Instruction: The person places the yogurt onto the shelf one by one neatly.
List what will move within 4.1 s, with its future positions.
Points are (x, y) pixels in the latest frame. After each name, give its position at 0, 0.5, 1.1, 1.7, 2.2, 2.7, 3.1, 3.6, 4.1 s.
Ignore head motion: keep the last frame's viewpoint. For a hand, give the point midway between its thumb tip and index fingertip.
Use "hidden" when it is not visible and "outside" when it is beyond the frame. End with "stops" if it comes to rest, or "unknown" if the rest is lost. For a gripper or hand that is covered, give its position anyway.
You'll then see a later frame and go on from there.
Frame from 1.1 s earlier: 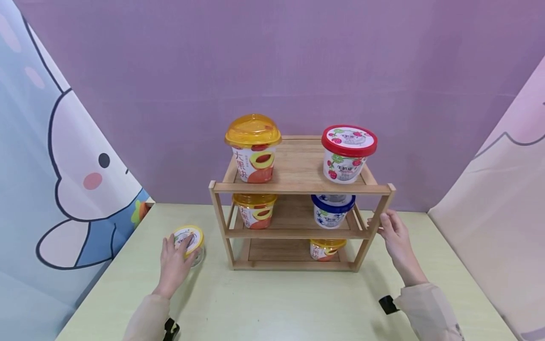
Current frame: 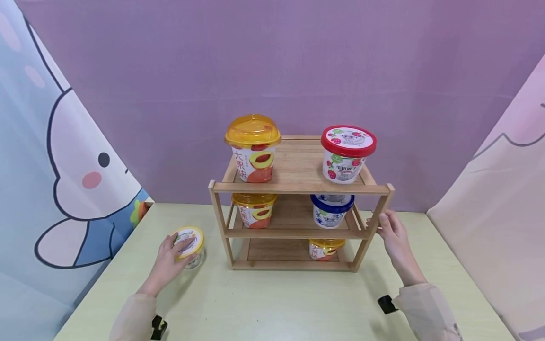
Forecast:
white yogurt cup with yellow-rimmed lid: (191, 246) (190, 248) (190, 247) (190, 251) (191, 254) (199, 263) (216, 268) (242, 269) (260, 267)
left hand: (191, 247) (189, 243) (190, 244) (190, 247) (192, 252) (202, 262) (219, 270) (246, 272) (262, 268)

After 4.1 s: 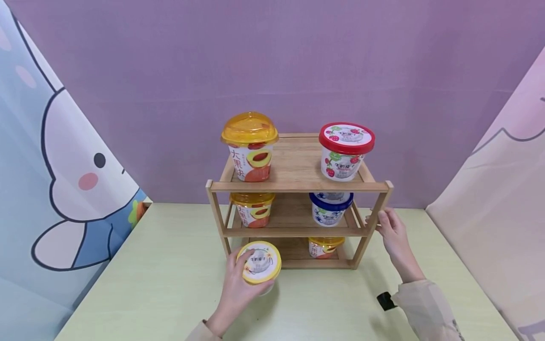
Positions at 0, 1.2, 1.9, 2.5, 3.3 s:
white yogurt cup with yellow-rimmed lid: (259, 266) (264, 252) (264, 247) stops
left hand: (262, 268) (262, 239) (262, 233) stops

